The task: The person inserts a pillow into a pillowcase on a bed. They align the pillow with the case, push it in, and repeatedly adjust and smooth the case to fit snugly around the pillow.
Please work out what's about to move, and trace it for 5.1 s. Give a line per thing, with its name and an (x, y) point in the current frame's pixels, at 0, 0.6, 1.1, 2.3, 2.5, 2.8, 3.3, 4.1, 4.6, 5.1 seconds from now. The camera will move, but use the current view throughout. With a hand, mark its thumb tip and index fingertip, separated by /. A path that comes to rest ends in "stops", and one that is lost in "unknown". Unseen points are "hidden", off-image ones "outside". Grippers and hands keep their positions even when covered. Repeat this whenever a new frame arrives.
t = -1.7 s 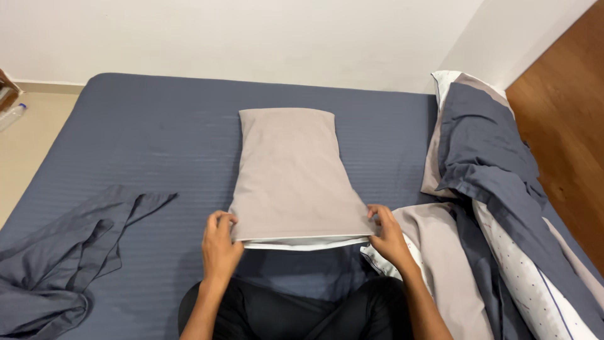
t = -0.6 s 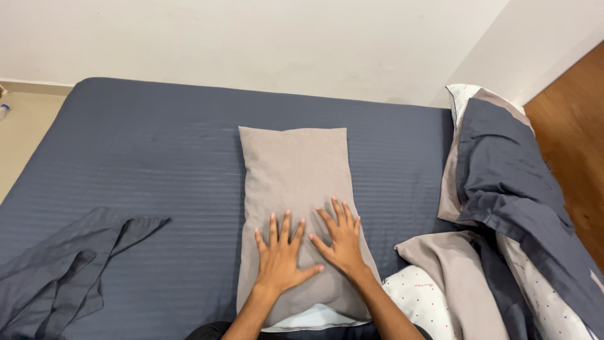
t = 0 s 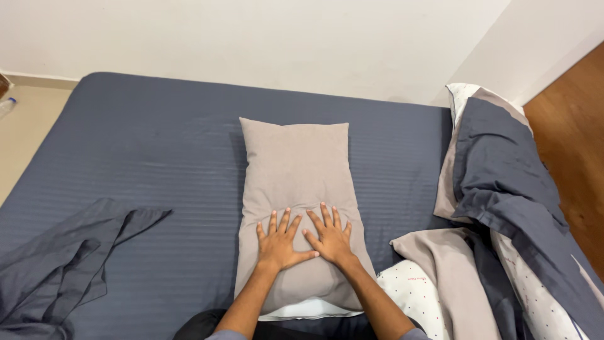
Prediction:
pillow in beige pillowcase: (300, 213) (305, 231) (307, 326) (297, 293) (300, 286) (299, 274) (298, 281) (283, 198) (296, 198) (295, 201)
left hand: (316, 258)/(299, 216) (268, 248)/(230, 230) (309, 284)/(282, 238) (314, 258)/(301, 229) (313, 231)/(298, 203) (310, 225)/(293, 202) (280, 246)/(246, 224) (278, 235)/(269, 219) (300, 286)/(318, 233) (298, 243)/(309, 222)
right hand: (303, 234)/(308, 212) (358, 247)/(370, 243) (347, 296)/(364, 257) (311, 242)/(312, 226) (309, 235)/(318, 211) (302, 235)/(314, 209) (323, 249)/(355, 229) (306, 234)/(310, 222) (322, 230)/(325, 231) (318, 236)/(321, 238)

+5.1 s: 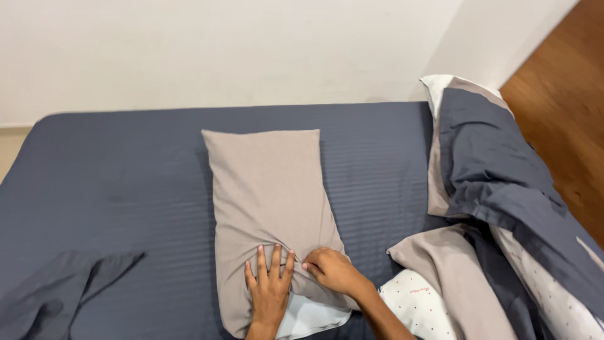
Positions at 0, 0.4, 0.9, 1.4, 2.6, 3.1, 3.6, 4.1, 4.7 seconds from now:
pillow in beige pillowcase: (275, 227) (276, 226) (278, 226) (277, 217) (278, 200) (275, 198) (281, 191) (280, 196) (278, 200)
left hand: (282, 272)/(292, 248) (290, 289)/(292, 244) (292, 303)/(293, 251) (253, 241)/(220, 220) (260, 287)/(251, 260) (258, 276)/(265, 272) (241, 283)/(248, 274) (225, 278)/(230, 269) (225, 291)/(228, 278)
right hand: (304, 263)/(308, 264) (296, 291)/(296, 276) (311, 277)/(313, 276) (316, 240)/(330, 217) (306, 265)/(301, 261) (293, 293)/(291, 268) (324, 275)/(313, 272) (353, 268)/(342, 253) (331, 281)/(328, 280)

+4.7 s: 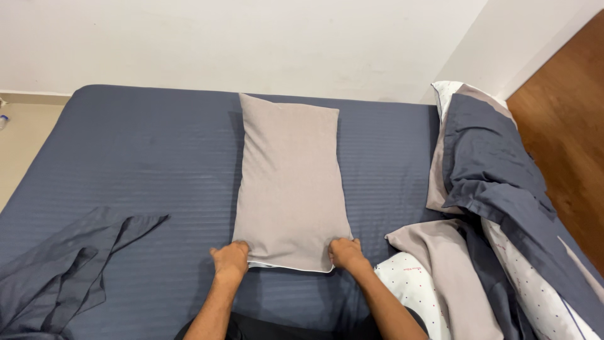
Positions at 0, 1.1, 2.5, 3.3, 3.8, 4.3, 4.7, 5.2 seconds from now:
pillow in beige pillowcase: (291, 182) (290, 183) (298, 189) stops
left hand: (240, 259)/(243, 248) (321, 220)/(293, 190) (283, 241)/(281, 233) (286, 240)/(294, 230) (303, 262)/(317, 237) (290, 250)/(305, 231) (264, 251)/(272, 238) (247, 268)/(253, 263)
right hand: (335, 259)/(332, 258) (327, 213)/(332, 209) (314, 224)/(318, 223) (328, 243)/(326, 232) (344, 252)/(338, 246) (352, 262)/(346, 252) (327, 271)/(328, 251) (332, 263)/(324, 258)

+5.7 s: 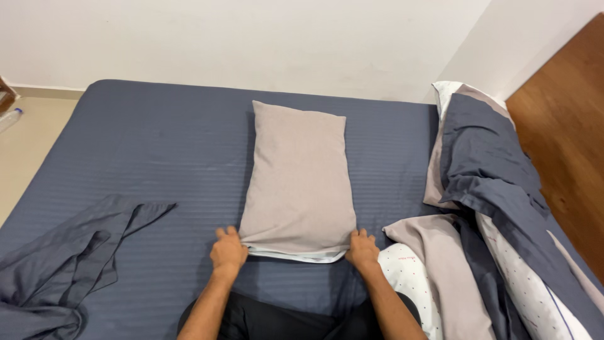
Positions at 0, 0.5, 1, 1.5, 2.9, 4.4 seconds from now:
pillow in beige pillowcase: (299, 179) (299, 177) (301, 291) (298, 293) (299, 266) (289, 181)
left hand: (243, 246)/(232, 233) (236, 242)/(235, 231) outside (317, 268)/(298, 232) (297, 213)/(287, 196) (274, 183)/(250, 157)
right hand: (350, 250)/(353, 232) (361, 237)/(358, 231) outside (307, 228)/(316, 203) (300, 212)/(308, 197) (331, 182)/(354, 158)

